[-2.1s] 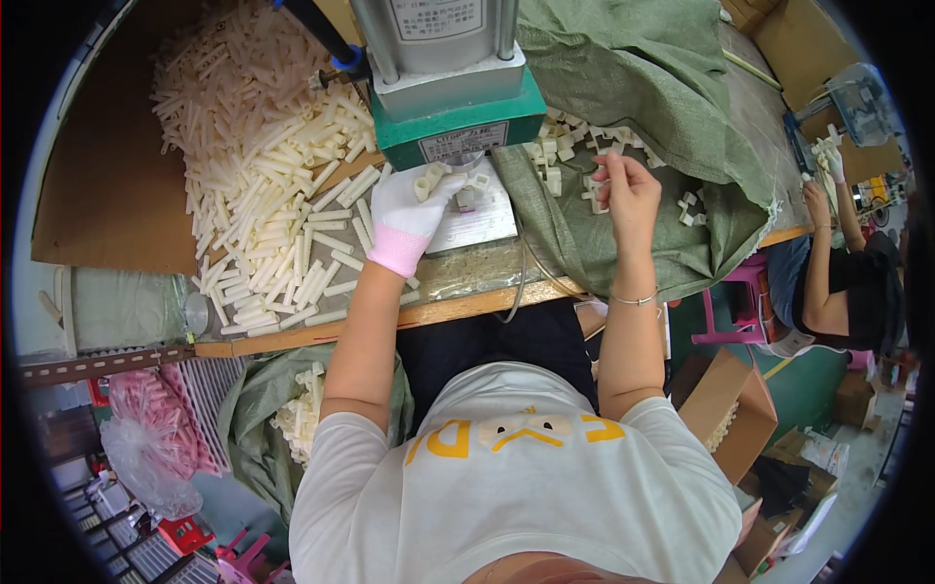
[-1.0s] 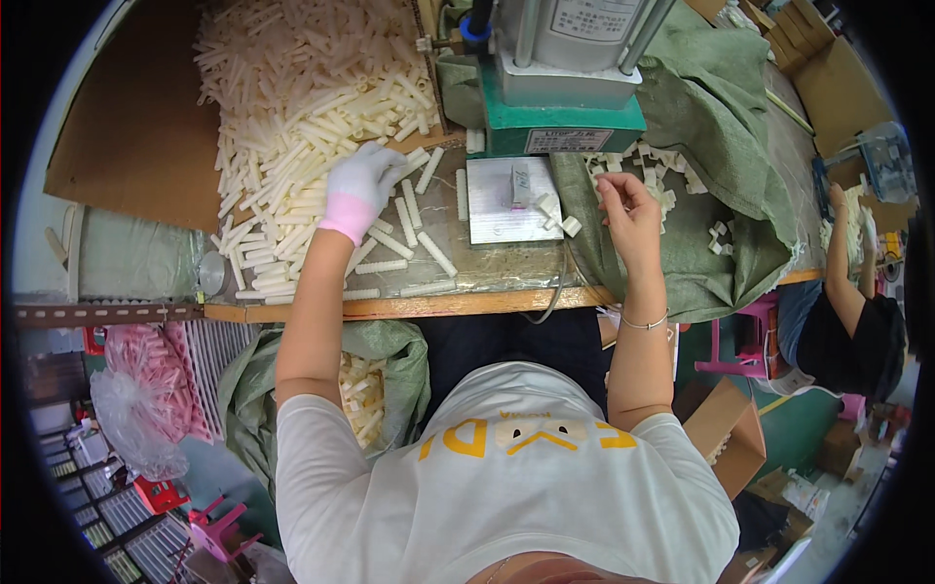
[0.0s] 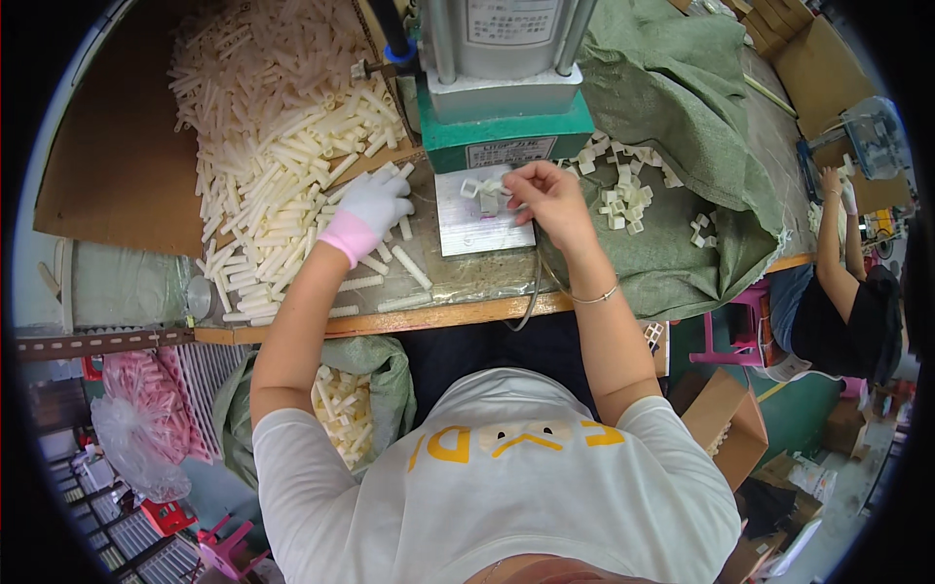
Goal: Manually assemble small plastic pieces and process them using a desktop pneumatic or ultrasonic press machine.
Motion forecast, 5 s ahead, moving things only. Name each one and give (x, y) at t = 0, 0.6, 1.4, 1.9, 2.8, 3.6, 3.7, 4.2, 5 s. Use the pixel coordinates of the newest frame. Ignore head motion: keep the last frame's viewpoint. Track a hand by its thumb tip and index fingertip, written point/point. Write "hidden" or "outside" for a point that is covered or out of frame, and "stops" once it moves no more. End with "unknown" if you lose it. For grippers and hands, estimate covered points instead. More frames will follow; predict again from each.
small bunch of white plastic tubes: (389, 175) (395, 187) (467, 173) (469, 180) hidden hidden hidden hidden hidden
white plastic square-socket connector: hidden hidden hidden (615, 210) (485, 193) (485, 183) (484, 183) hidden hidden
small bunch of white plastic tubes: hidden hidden hidden hidden (369, 155) (454, 177) (453, 179) hidden hidden
white plastic square-socket connector: hidden hidden hidden hidden hidden (639, 197) (639, 197) (623, 179) (488, 185)
small bunch of white plastic tubes: hidden hidden hidden hidden hidden hidden hidden (336, 166) (461, 176)
left hand: (394, 210)/(406, 207) (403, 205)/(396, 183) (482, 181)/(473, 164) (493, 185)/(476, 177) (399, 178)/(389, 168) (485, 187)/(462, 181) (484, 182)/(467, 178) (344, 165)/(346, 154) (479, 182)/(469, 174)
right hand: (506, 180)/(508, 182) (499, 181)/(505, 188) (494, 178)/(500, 186) (612, 228)/(620, 213) (509, 182)/(507, 182) (645, 200)/(657, 198) (643, 206)/(658, 204) (626, 202)/(634, 186) (511, 199)/(505, 185)

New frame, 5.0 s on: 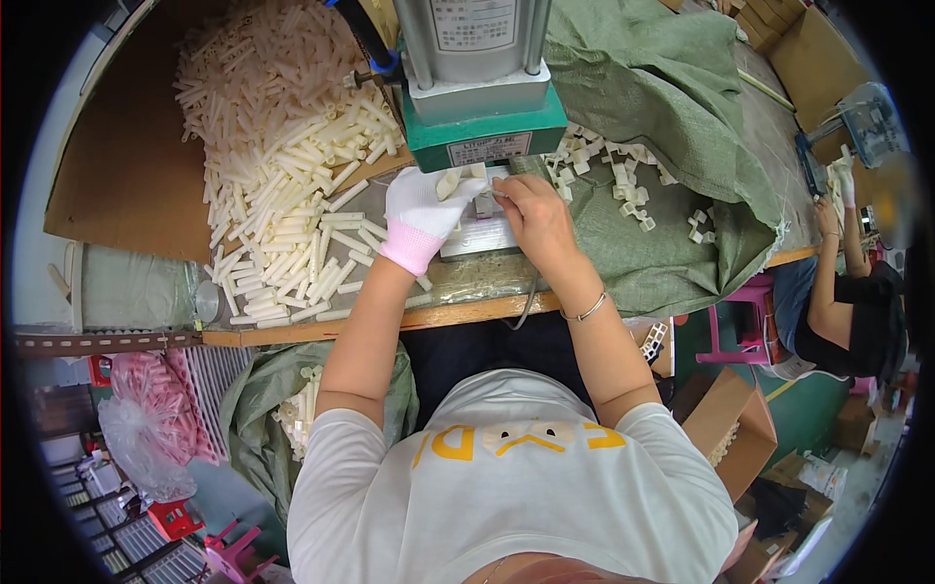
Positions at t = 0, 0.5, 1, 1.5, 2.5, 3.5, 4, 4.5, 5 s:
white plastic square-socket connector: hidden (637, 208) (595, 190) (486, 191) hidden (487, 188) hidden hidden hidden
small bunch of white plastic tubes: hidden hidden (346, 168) (406, 167) (421, 182) (460, 180) hidden hidden hidden
heap of white plastic connectors: hidden hidden hidden hidden hidden hidden (543, 165) (532, 150) (599, 178)
left hand: (475, 184)/(465, 176) (486, 184)/(468, 185) (371, 176)/(356, 177) (430, 189)/(418, 191) (461, 192)/(450, 198) (477, 194)/(464, 182) (288, 426)/(272, 419) (284, 438)/(271, 435) (242, 371)/(229, 367)
right hand: (507, 200)/(500, 186) (645, 222)/(657, 211) (605, 207)/(607, 190) (512, 200)/(507, 184) unknown

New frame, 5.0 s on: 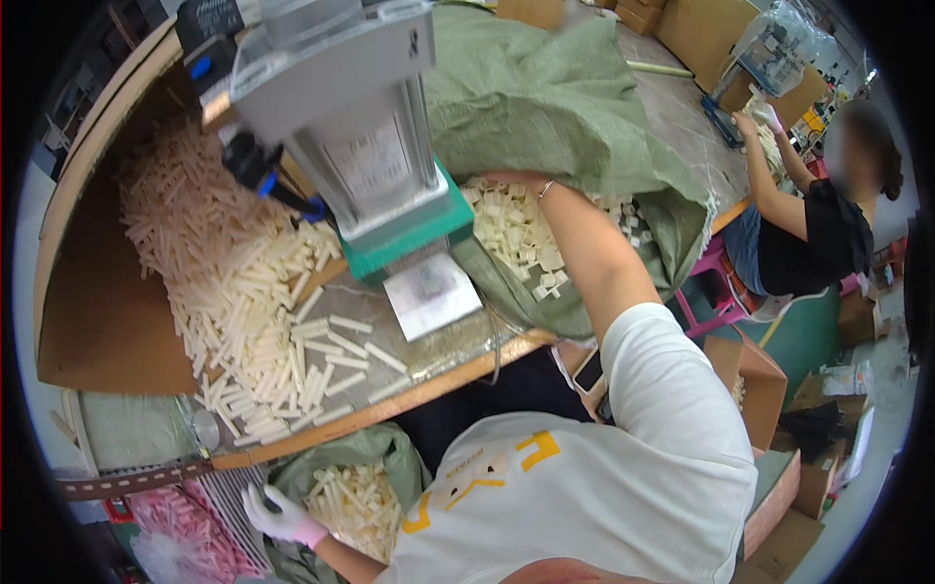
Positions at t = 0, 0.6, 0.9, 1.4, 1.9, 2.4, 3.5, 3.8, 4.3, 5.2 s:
heap of white plastic connectors: (519, 226) (538, 245) stops
white plastic square-socket connector: hidden hidden hidden (562, 210) (429, 270) (419, 278) (420, 277) (424, 275) hidden hidden
small bunch of white plastic tubes: hidden hidden hidden (340, 344) (354, 325) (389, 278) (404, 271) (410, 276) hidden hidden
white plastic square-socket connector: hidden hidden hidden hidden hidden hidden hidden (566, 219) (418, 278) (422, 281)
small bunch of white plastic tubes: hidden hidden hidden hidden hidden hidden hidden hidden (345, 327) (392, 279)
left hand: (263, 498)/(250, 497) (311, 322)/(283, 300) (341, 344)/(336, 328) (343, 350)/(335, 339) (366, 337)/(355, 322) (405, 285)/(403, 276) (428, 273)/(415, 267) (429, 275)/(414, 272) (339, 327)/(345, 321) (411, 273)/(402, 264)
right hand: (473, 167)/(472, 140) (576, 234)/(562, 223) (563, 244)/(556, 234) (560, 220)/(558, 211) (452, 270)/(432, 250) (449, 279)/(432, 270) (531, 236)/(535, 221) (559, 223)/(561, 207) (446, 276)/(442, 263) (453, 281)/(447, 270)

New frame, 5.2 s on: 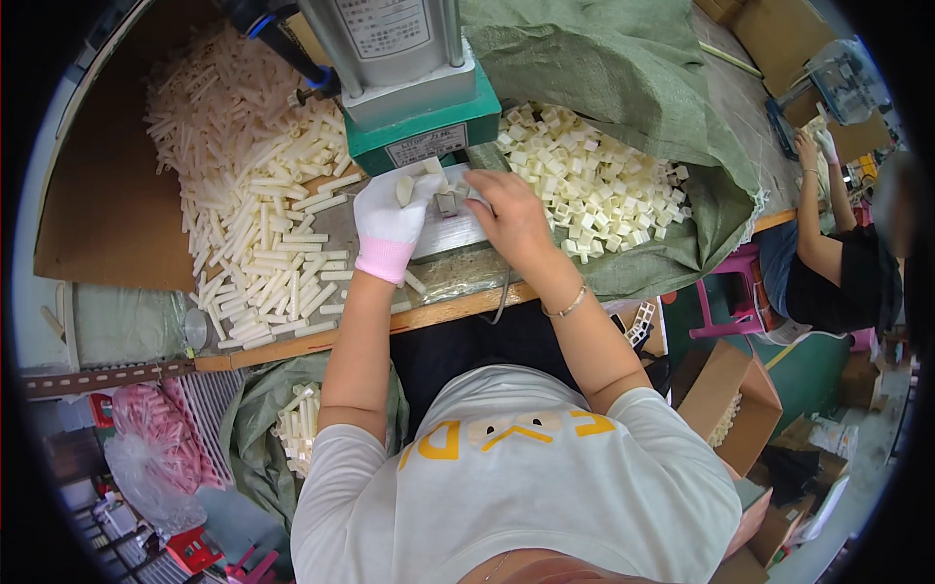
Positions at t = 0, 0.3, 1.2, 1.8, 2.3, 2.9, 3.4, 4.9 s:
white plastic square-socket connector: hidden hidden (605, 159) (465, 180) (446, 188) (449, 186) (447, 189) hidden
small bunch of white plastic tubes: hidden hidden (332, 200) (343, 202) (414, 181) (424, 180) (418, 184) hidden
white plastic square-socket connector: hidden hidden hidden hidden hidden hidden (597, 172) (450, 187)
left hand: (437, 178)/(429, 168) (437, 183)/(428, 178) (343, 210)/(334, 203) (368, 199)/(367, 188) (436, 185)/(429, 176) (447, 180)/(436, 172) (436, 192)/(426, 182) (438, 176)/(429, 163)
right hand: (481, 199)/(477, 184) (613, 193)/(618, 179) (598, 161)/(603, 150) (496, 165)/(486, 173) (457, 170)/(465, 194) (590, 175)/(594, 171) (591, 183)/(597, 163) (467, 195)/(467, 179)

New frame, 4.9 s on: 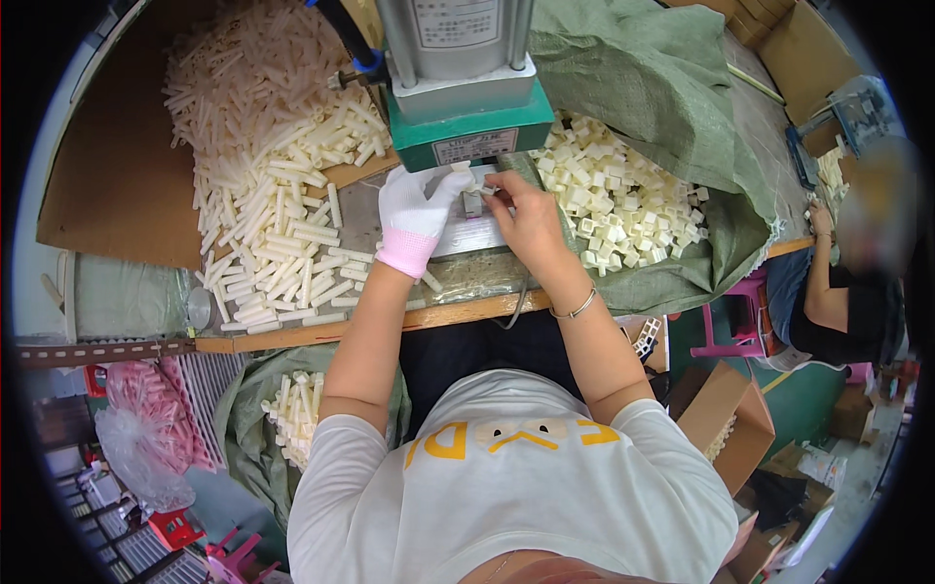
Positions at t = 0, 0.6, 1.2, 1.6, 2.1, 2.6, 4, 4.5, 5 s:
white plastic square-socket connector: hidden hidden (607, 173) (497, 179) (473, 186) (469, 183) hidden hidden hidden
small bunch of white plastic tubes: hidden hidden (303, 181) (355, 187) (404, 197) (429, 175) hidden hidden hidden
white plastic square-socket connector: hidden hidden hidden hidden hidden hidden (637, 169) (487, 180) (470, 189)
small bunch of white plastic tubes: hidden hidden hidden hidden hidden hidden (272, 218) (348, 206) (384, 222)
left hand: (465, 177)/(456, 162) (468, 183)/(450, 186) (307, 181)/(299, 178) (366, 206)/(362, 202) (422, 201)/(435, 200) (455, 166)/(439, 152) (285, 209)/(285, 204) (346, 220)/(354, 211) (400, 229)/(395, 225)
right hand: (491, 198)/(492, 182) (607, 187)/(616, 172) (611, 190)/(616, 167) (516, 188)/(515, 167) (492, 196)/(492, 175) (491, 197)/(489, 179) (627, 171)/(627, 167) (506, 189)/(505, 167) (493, 196)/(491, 177)

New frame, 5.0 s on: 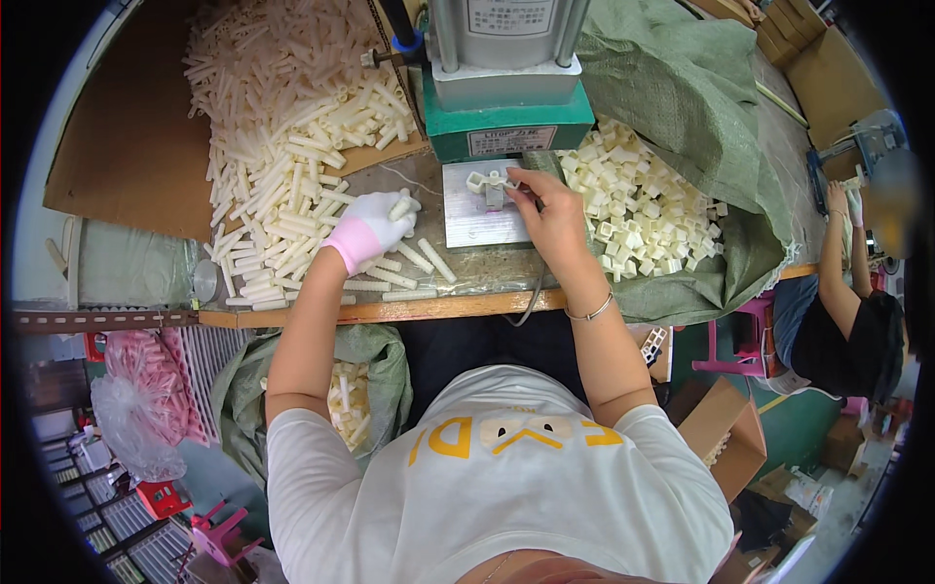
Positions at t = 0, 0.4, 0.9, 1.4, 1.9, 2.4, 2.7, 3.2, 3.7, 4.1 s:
white plastic square-socket connector: (492, 181) (493, 178) (493, 180) (496, 179) (406, 237) hidden hidden hidden hidden hidden
small bunch of white plastic tubes: (402, 207) (450, 168) (464, 170) (474, 170) (368, 230) hidden hidden hidden hidden hidden
white plastic square-socket connector: hidden hidden hidden hidden (625, 181) (601, 187) (530, 184) (497, 177) stops
small bunch of white plastic tubes: hidden hidden hidden hidden hidden (425, 255) (439, 264) (415, 206) (453, 169) (477, 168)
left hand: (418, 216)/(413, 211) (484, 167)/(474, 152) (491, 178)/(478, 161) (497, 182)/(484, 163) (394, 243)/(386, 228) (339, 295)/(334, 281) (428, 263)/(434, 260) (419, 205)/(420, 182) (471, 162)/(471, 154) (492, 172)/(479, 157)
right hand: (515, 191)/(515, 172) (514, 192)/(512, 176) (514, 193)/(511, 177) (593, 186)/(601, 171) (618, 186)/(627, 174) (610, 181)/(613, 164) (541, 177)/(545, 145) (517, 189)/(519, 173) (512, 194)/(514, 179) (510, 195)/(513, 178)

